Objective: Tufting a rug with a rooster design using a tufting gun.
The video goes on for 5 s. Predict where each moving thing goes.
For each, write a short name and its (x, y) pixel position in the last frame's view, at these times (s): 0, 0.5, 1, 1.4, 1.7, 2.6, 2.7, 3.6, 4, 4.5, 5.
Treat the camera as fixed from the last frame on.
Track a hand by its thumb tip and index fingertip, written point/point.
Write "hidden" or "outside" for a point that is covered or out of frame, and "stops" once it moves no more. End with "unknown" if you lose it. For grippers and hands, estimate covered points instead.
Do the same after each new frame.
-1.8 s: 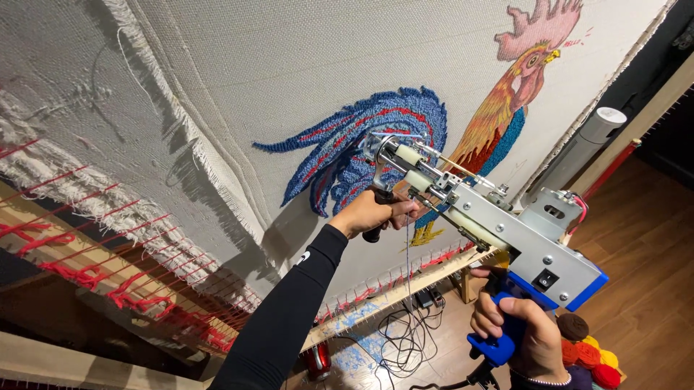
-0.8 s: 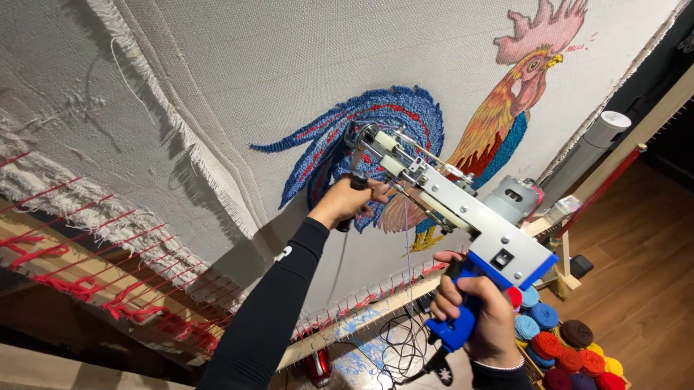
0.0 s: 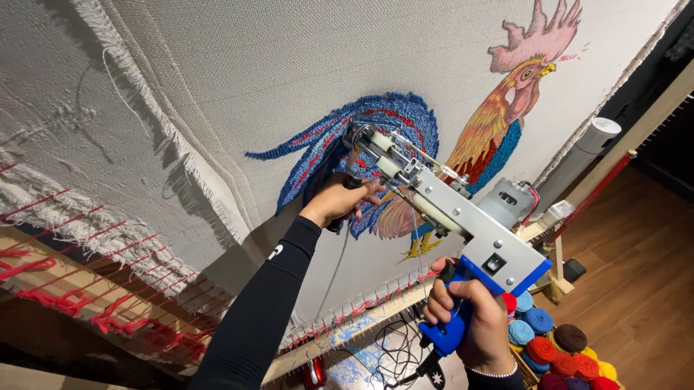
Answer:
silver and blue tufting gun: (458, 213) (448, 216) (472, 223) (514, 239) (503, 242) (482, 231) (474, 228) (460, 215) (462, 214) (508, 230) (515, 243)
left hand: (377, 183)/(381, 192) (377, 180)/(382, 189) (389, 192)/(390, 171) (424, 198)/(430, 204) (415, 205)/(420, 220) (399, 206)/(405, 214) (395, 201)/(400, 206) (389, 181)/(393, 189) (391, 177)/(396, 182) (417, 196)/(421, 196) (413, 217)/(419, 209)
right hand: (455, 285)/(435, 267) (443, 291)/(430, 275) (476, 304)/(446, 274) (524, 325)/(484, 287) (517, 327)/(478, 289) (494, 312)/(459, 280) (482, 306)/(450, 274) (459, 288)/(437, 268) (462, 289)/(443, 270) (525, 313)/(485, 277) (544, 324)/(511, 300)

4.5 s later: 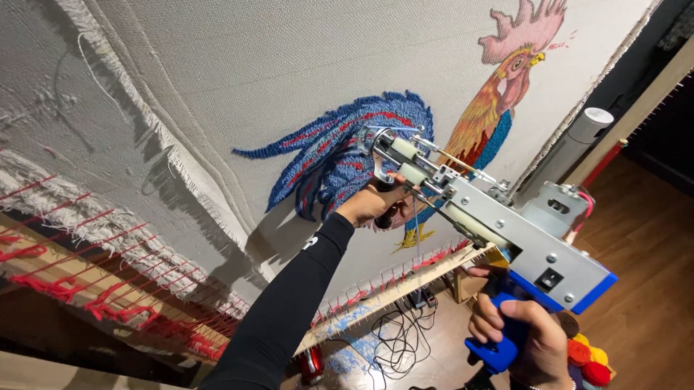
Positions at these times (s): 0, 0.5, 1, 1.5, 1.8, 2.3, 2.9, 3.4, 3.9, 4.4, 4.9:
silver and blue tufting gun: (496, 223) (502, 237) (355, 227) (288, 241) (296, 246) (352, 243) (464, 239) (506, 231) (505, 215) (501, 217) (495, 214)
left hand: (406, 191)/(410, 191) (402, 212)/(408, 204) (289, 251)/(288, 251) (241, 289)/(241, 293) (257, 294)/(260, 302) (293, 283)/(296, 289) (380, 254)/(375, 244) (409, 221)/(410, 223) (404, 217)/(404, 223) (402, 220)/(402, 226) (399, 215)/(399, 216)
right hand: (510, 305)/(472, 270) (530, 317)/(498, 293) (451, 168)/(413, 164) (357, 163)/(360, 128) (368, 155)/(371, 123) (465, 262)/(417, 265) (511, 285)/(500, 279) (539, 278)/(517, 274) (533, 262)/(504, 264) (529, 263)/(496, 264) (519, 263)/(498, 261)

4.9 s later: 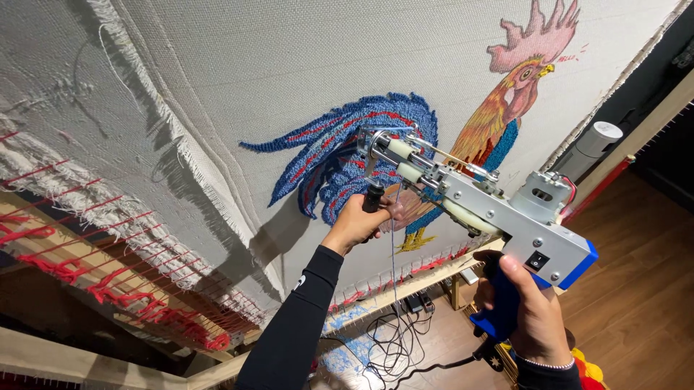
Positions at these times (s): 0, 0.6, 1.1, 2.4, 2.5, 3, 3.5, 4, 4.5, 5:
silver and blue tufting gun: (488, 212) (437, 207) (437, 205) (515, 228) (511, 227) (493, 224) (491, 220) (460, 200) stops
left hand: (394, 209)/(393, 211) (360, 182)/(358, 180) (355, 180)/(353, 178) (430, 194)/(420, 206) (424, 197)/(422, 200) (410, 202)/(403, 216) (406, 202)/(411, 202) (382, 180)/(386, 184) (369, 177)/(376, 175) (374, 172)/(379, 170)
right hand: (507, 260)/(488, 259) (437, 254)/(417, 255) (443, 249)/(421, 259) (521, 294)/(508, 304) (517, 294)/(508, 308) (502, 288)/(496, 297) (500, 286)/(474, 265) (458, 265)/(436, 248) (442, 264)/(430, 255) (447, 264)/(436, 256)

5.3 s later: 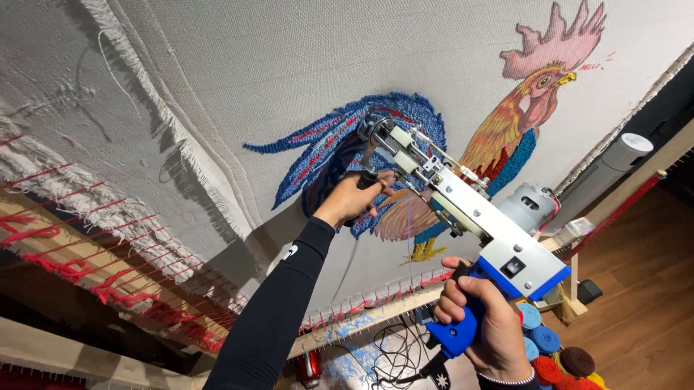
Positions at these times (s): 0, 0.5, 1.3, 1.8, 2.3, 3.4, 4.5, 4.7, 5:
silver and blue tufting gun: (475, 213) (455, 211) (500, 221) (566, 243) (567, 246) (556, 257) (541, 262) (526, 260) (505, 258)
left hand: (384, 184)/(393, 176) (395, 175)/(393, 177) (421, 190)/(420, 188) (460, 204)/(460, 192) (387, 155)/(399, 157) (324, 117)/(316, 117) (366, 209)/(372, 163) (405, 257)/(388, 217) (427, 249)/(417, 251)
right hand: (466, 279)/(446, 262) (448, 283)/(437, 265) (505, 292)/(491, 285) (568, 318)/(558, 332) (578, 326)/(551, 299) (566, 339)/(546, 332) (553, 331)/(535, 308) (551, 328)/(529, 309) (546, 320)/(537, 306)

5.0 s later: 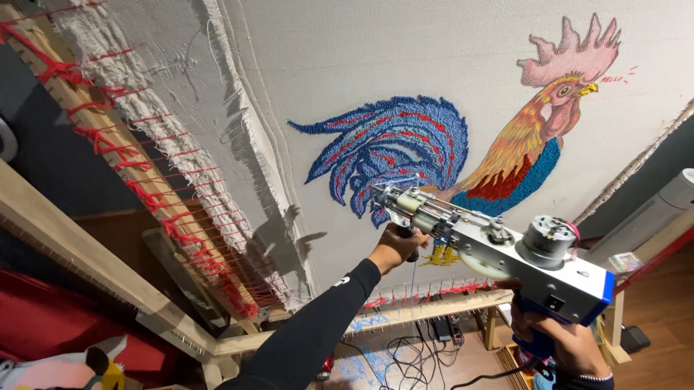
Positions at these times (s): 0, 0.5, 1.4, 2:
silver and blue tufting gun: (502, 256) (495, 276) (507, 268) (468, 291)
left hand: (430, 238)/(423, 240) (413, 252)/(409, 254) (416, 255)/(411, 256) (401, 257)/(401, 271)
right hand: (535, 320)/(531, 309) (532, 335)/(526, 327) (535, 334)/(530, 326) (512, 365)/(509, 345)

